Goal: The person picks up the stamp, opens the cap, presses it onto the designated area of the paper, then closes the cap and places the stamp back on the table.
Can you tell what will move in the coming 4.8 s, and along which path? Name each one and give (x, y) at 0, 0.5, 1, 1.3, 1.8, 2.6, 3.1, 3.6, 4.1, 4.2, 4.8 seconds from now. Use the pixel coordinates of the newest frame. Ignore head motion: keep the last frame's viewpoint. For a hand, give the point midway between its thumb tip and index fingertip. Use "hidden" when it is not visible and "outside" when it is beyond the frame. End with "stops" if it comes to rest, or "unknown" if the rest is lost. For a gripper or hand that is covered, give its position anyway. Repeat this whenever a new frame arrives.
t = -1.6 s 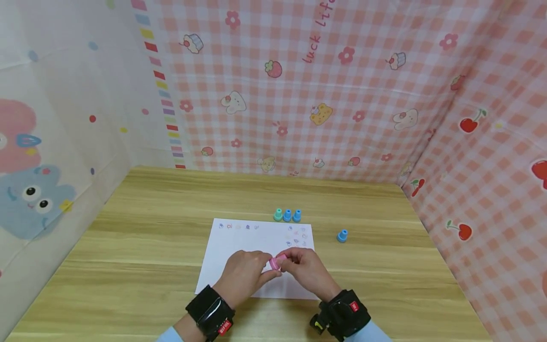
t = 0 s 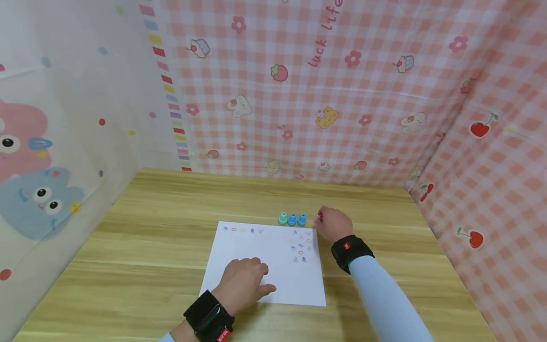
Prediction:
blue stamp: (348, 241) (348, 241) (348, 241) (348, 241) (348, 241) (349, 237) (347, 238) (347, 240) (343, 239) (341, 240) (321, 249)
blue stamp cap: (347, 244) (347, 244) (347, 244) (347, 244) (347, 244) hidden hidden hidden hidden hidden (316, 250)
right hand: (313, 215) (308, 213) (308, 216) (316, 214) (336, 217) (341, 238) (341, 239) (342, 240) (337, 238) (335, 238) (316, 245)

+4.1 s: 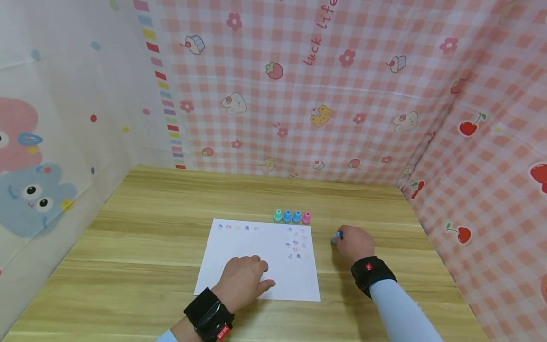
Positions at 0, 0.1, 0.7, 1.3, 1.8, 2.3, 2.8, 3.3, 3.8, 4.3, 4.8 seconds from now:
blue stamp: (338, 236) (335, 237) (316, 245) (283, 257) (277, 262) (278, 264) (284, 258) (292, 250) (307, 239) (312, 241) (307, 245)
blue stamp cap: hidden hidden (311, 247) (278, 259) (270, 265) stops
right hand: (331, 235) (329, 235) (311, 242) (279, 254) (272, 258) (273, 260) (281, 253) (289, 244) (302, 235) (306, 239) (302, 244)

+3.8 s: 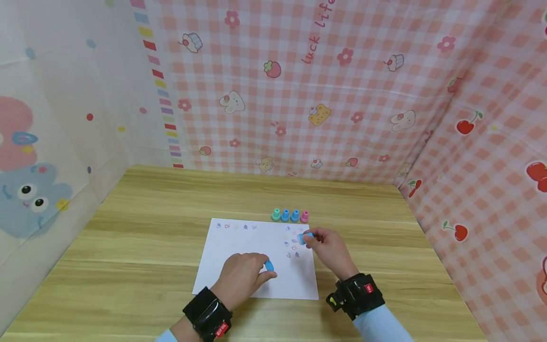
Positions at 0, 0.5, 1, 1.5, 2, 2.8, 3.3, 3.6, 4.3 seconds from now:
blue stamp: (305, 237) (310, 240) (306, 243) (304, 244) (304, 244) (304, 245) (309, 236) (304, 232) (287, 251)
right hand: (300, 234) (304, 238) (300, 243) (299, 243) (298, 244) (298, 245) (303, 237) (299, 232) (282, 247)

